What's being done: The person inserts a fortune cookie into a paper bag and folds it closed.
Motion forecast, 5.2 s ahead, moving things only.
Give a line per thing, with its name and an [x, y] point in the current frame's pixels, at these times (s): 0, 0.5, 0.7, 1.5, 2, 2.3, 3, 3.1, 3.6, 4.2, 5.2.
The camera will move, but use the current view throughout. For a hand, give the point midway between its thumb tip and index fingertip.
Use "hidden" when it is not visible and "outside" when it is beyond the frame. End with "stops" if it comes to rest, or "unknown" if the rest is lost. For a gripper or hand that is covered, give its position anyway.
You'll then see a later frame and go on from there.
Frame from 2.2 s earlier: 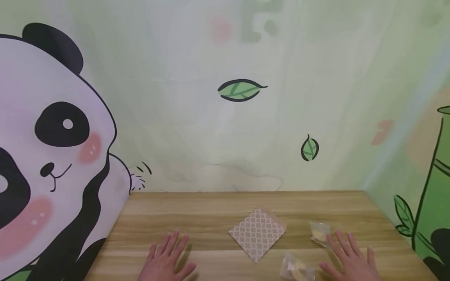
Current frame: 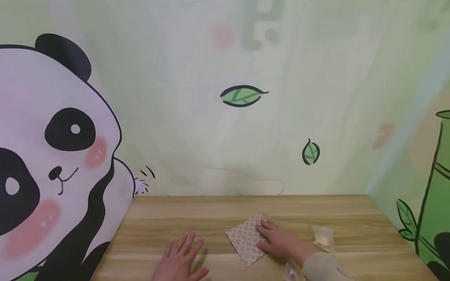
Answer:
patterned brown paper bag: [252, 239] [235, 258] [234, 259] [234, 260] [239, 257] [240, 257] [233, 265] [231, 265] [226, 265] stops
left hand: [206, 245] [206, 244] [207, 244] [222, 245] [243, 248] [241, 252] [231, 259] [229, 259] [230, 258] [234, 256] [235, 254]
right hand: [252, 229] [238, 249] [236, 251] [245, 249] [268, 243] [271, 243] [247, 251] [245, 252] [242, 256] [242, 256] unknown

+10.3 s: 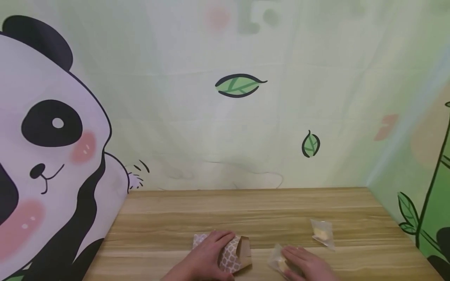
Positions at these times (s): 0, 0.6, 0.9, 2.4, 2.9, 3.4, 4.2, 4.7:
fortune cookie in clear wrapper: [284, 262] [279, 263] [281, 263] [267, 251] [257, 244] [255, 249] [254, 250] [250, 250]
right hand: [275, 252] [277, 245] [280, 236] [262, 237] [253, 232] [254, 233] [253, 235] [250, 236]

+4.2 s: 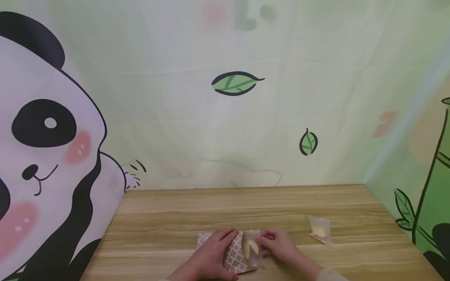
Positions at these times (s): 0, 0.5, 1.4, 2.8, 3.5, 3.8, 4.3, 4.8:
fortune cookie in clear wrapper: [320, 231] [320, 231] [320, 231] [319, 230] [302, 234] [291, 239] stops
right hand: [251, 234] [249, 234] [247, 237] [307, 219] [290, 228] [283, 233] [284, 230] [290, 220]

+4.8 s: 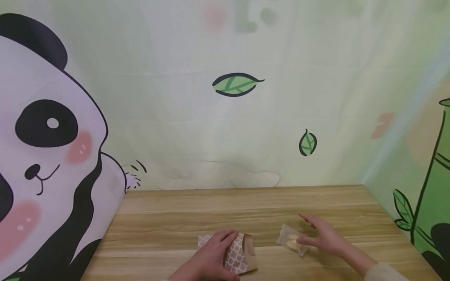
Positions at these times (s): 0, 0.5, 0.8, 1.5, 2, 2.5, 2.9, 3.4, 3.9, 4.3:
fortune cookie in clear wrapper: [293, 240] [293, 240] [292, 238] [277, 237] [261, 249] [255, 248] [255, 247] [251, 250] stops
right hand: [290, 220] [286, 224] [285, 230] [273, 233] [258, 242] [252, 238] [254, 236] [251, 242] [251, 242] [247, 242]

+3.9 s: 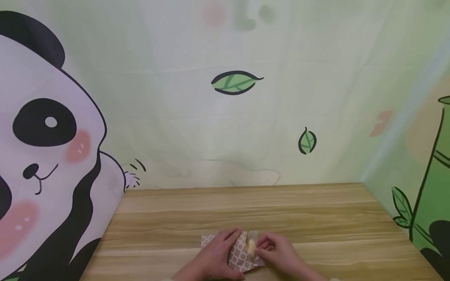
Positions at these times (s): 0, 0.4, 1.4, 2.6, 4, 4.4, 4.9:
patterned brown paper bag: [232, 253] [232, 252] [234, 252] [238, 251] [237, 235] [246, 246] [250, 249]
left hand: [238, 243] [239, 242] [241, 241] [244, 239] [243, 222] [239, 216] [235, 216]
right hand: [250, 240] [246, 240] [245, 239] [245, 243] [251, 221] [255, 219] [258, 214]

